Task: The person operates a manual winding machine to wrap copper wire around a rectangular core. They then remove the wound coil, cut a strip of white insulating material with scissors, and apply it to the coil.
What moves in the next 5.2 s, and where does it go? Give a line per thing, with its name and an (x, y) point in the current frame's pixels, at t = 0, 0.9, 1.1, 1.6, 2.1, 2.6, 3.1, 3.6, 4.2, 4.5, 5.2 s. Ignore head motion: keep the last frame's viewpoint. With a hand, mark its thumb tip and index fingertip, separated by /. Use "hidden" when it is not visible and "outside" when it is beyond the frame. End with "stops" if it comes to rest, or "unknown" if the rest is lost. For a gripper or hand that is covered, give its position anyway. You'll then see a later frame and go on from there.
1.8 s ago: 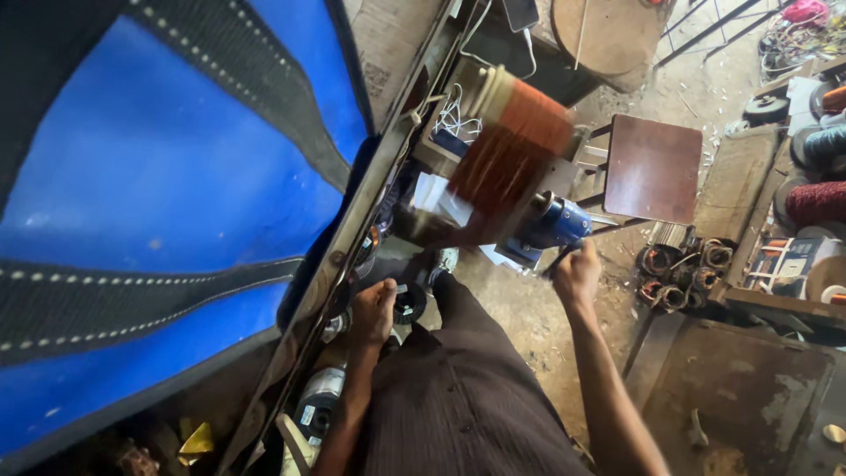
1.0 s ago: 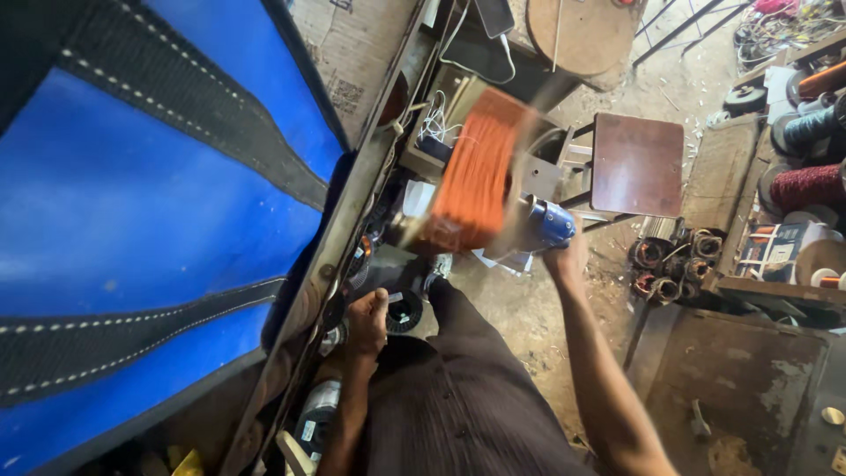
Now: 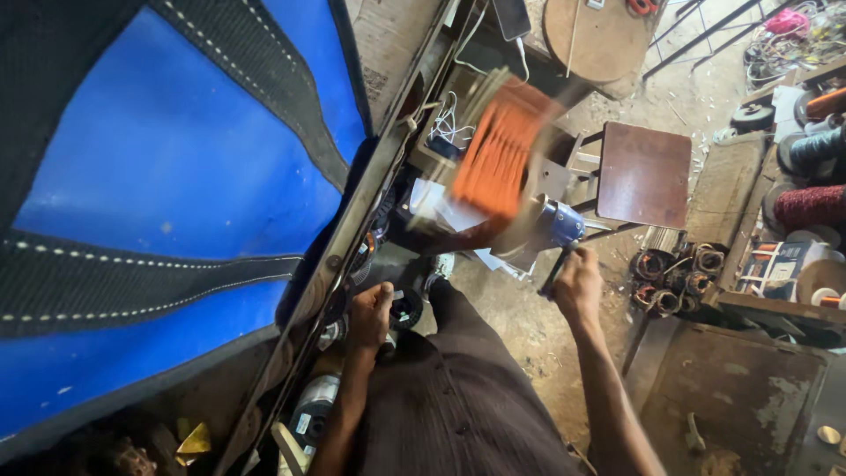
black crank handle of winding machine: (555, 271) (556, 273) (594, 265) (602, 251) (610, 237) (553, 272) (600, 221) (566, 277) (565, 276) (565, 275) (553, 258)
right hand: (571, 258)/(573, 254) (566, 260)/(559, 261) (663, 231)/(650, 229) (553, 214)/(559, 216) (688, 185)/(684, 188) (557, 254)/(560, 251) (676, 171)/(656, 179) (590, 264)/(591, 256) (601, 188)/(598, 193) (603, 256)/(598, 257) (562, 234)/(566, 233)

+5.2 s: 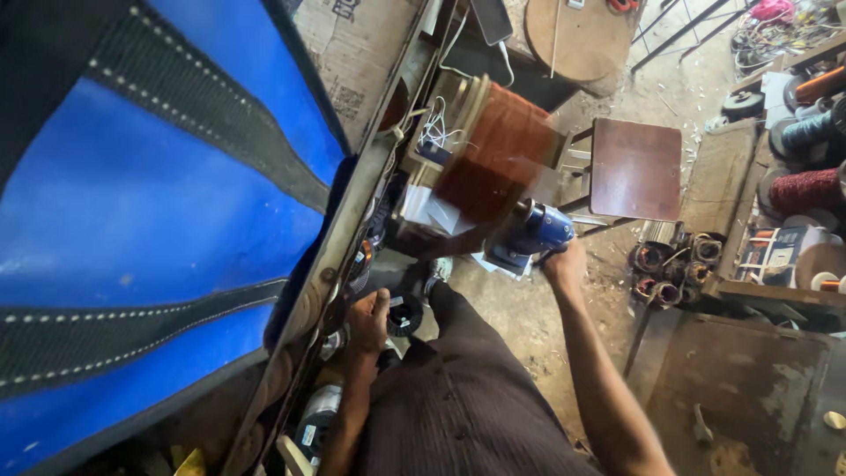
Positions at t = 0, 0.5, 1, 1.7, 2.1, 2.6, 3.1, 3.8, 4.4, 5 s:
copper wire coil on wooden winding former: (496, 159) (506, 159) (499, 155) (478, 175) (483, 182) (473, 189) (486, 186) (503, 156) (513, 154) (525, 140)
black crank handle of winding machine: (545, 258) (600, 228) (548, 270) (580, 211) (571, 237) (560, 268) (566, 264) (573, 258) stops
left hand: (385, 290)/(386, 313) (390, 293)/(390, 311) (390, 290)/(388, 316) (385, 289)/(385, 314) (402, 270)/(393, 298) (409, 256)/(401, 280) (374, 245)/(374, 233) (392, 125)/(391, 120) (381, 109)/(375, 107) (408, 83)/(406, 85)
right hand: (551, 233)/(555, 232) (664, 185)/(668, 177) (566, 236)/(570, 233) (609, 170)/(616, 173) (567, 212)/(577, 208) (573, 205)/(568, 206) (527, 178)/(568, 133) (533, 155)/(576, 114) (534, 168)/(580, 126) (569, 155)/(583, 132)

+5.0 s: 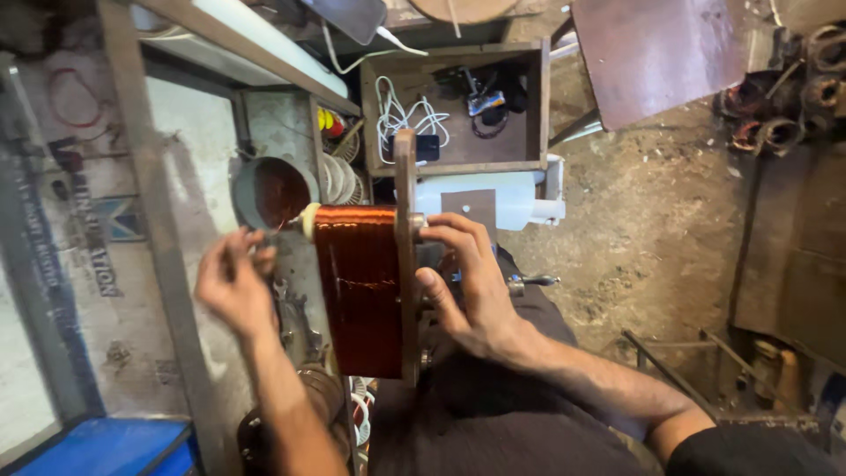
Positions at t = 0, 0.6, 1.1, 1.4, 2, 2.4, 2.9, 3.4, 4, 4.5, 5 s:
copper wire coil on wooden winding former: (362, 288) (383, 308) stops
short copper tie wire: (274, 231) (384, 314) (418, 289) (416, 286) (384, 281) (346, 288) (342, 295) hidden hidden (345, 297) (361, 281)
left hand: (240, 237)/(244, 233) (373, 319)/(373, 310) (314, 259)/(313, 240) (340, 269)/(324, 234) (363, 276)/(372, 264) (337, 282)/(346, 277) (351, 290)/(342, 271) (335, 294)/(333, 283) (331, 306)/(328, 289) (340, 296)/(337, 283) (366, 389)/(360, 350)
right hand: (426, 275)/(430, 236) (404, 331)/(391, 311) (441, 295)/(438, 289) (435, 301)/(435, 292) (386, 314)/(387, 311) (353, 306)/(348, 294) (345, 316)/(330, 302) (334, 311)/(319, 305) (329, 305)/(309, 298) (345, 308)/(339, 301) (426, 232)/(436, 212)

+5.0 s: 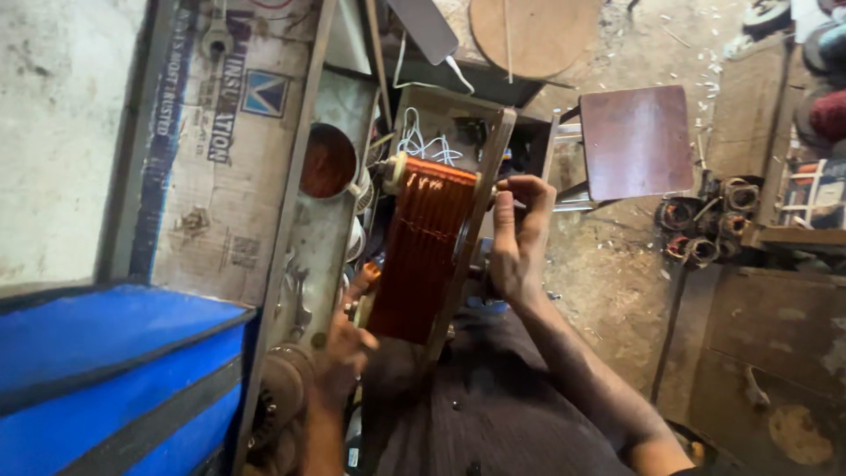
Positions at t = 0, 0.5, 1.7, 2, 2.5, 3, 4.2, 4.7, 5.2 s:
left hand: (391, 340)/(389, 306) (431, 349)/(431, 344) (441, 343)/(437, 335) (445, 341)/(436, 330) (396, 451)/(410, 445) (421, 474)/(422, 475) (544, 401)/(536, 398) (528, 362)/(529, 367) (447, 322)/(447, 324)
right hand: (501, 194)/(510, 180) (486, 124)/(465, 115) (536, 56)/(530, 49) (617, 209)/(612, 203) (479, 400)/(470, 389) (422, 471)/(414, 471) (438, 267)/(443, 266) (423, 271)/(419, 273) (449, 230)/(444, 240)

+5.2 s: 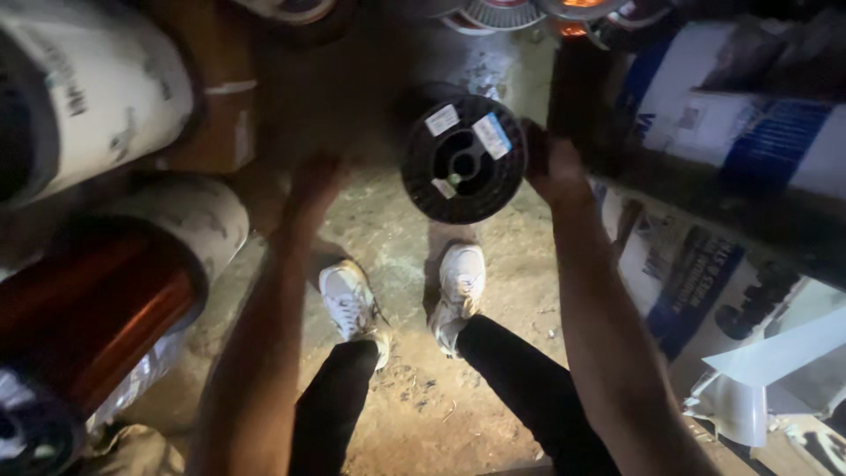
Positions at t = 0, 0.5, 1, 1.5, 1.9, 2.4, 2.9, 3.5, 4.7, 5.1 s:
black wire spool with white labels: (463, 160) (463, 160) (506, 153) (487, 173) (346, 93) outside hidden hidden hidden hidden
left hand: (342, 165)/(338, 166) (519, 174)/(523, 162) (464, 136)/(450, 133) (441, 161)/(425, 122) (298, 172)/(260, 80) (308, 375)/(306, 354) (111, 415)/(116, 392) unknown
right hand: (545, 129)/(517, 123) (487, 155)/(494, 139) (541, 103)/(546, 95) (514, 180)/(535, 149) (425, 88)/(433, 58) (351, 169)/(365, 152) outside unknown

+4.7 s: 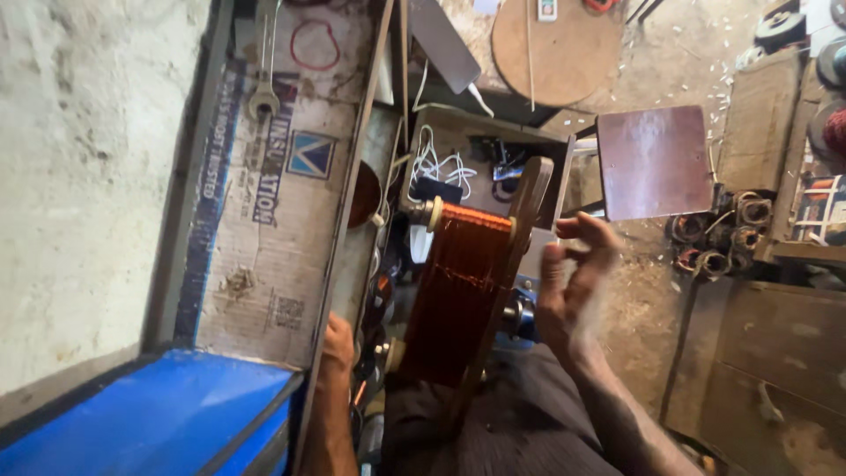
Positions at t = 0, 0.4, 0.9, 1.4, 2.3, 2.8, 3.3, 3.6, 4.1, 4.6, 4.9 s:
copper wire coil on wooden winding former: (457, 294) (457, 294) (457, 294) (467, 306) (462, 301) (458, 288) (472, 283) (472, 283) (472, 283) (461, 290) (459, 295)
steel open-ended wrench: hidden (497, 262) (606, 225) (557, 207) (541, 231) (546, 288) (558, 266) (412, 222) (289, 183) stops
left hand: (317, 312)/(315, 312) (459, 304)/(464, 276) (414, 244)/(424, 226) (416, 236)/(424, 214) (417, 241)/(423, 213) (412, 227)/(409, 221) (402, 244)/(426, 231) (425, 244)/(425, 210) (460, 255)/(424, 233) (475, 337)/(467, 311) (426, 285)/(419, 308)
right hand: (546, 241)/(576, 212) (514, 260)/(498, 245) (655, 204)/(642, 190) (569, 166)/(548, 181) (551, 199)/(531, 216) (512, 279)/(536, 272) (546, 339)/(550, 308) (560, 272)/(581, 234) (531, 267)/(533, 223) (538, 281)/(526, 236) (529, 269)/(526, 239)

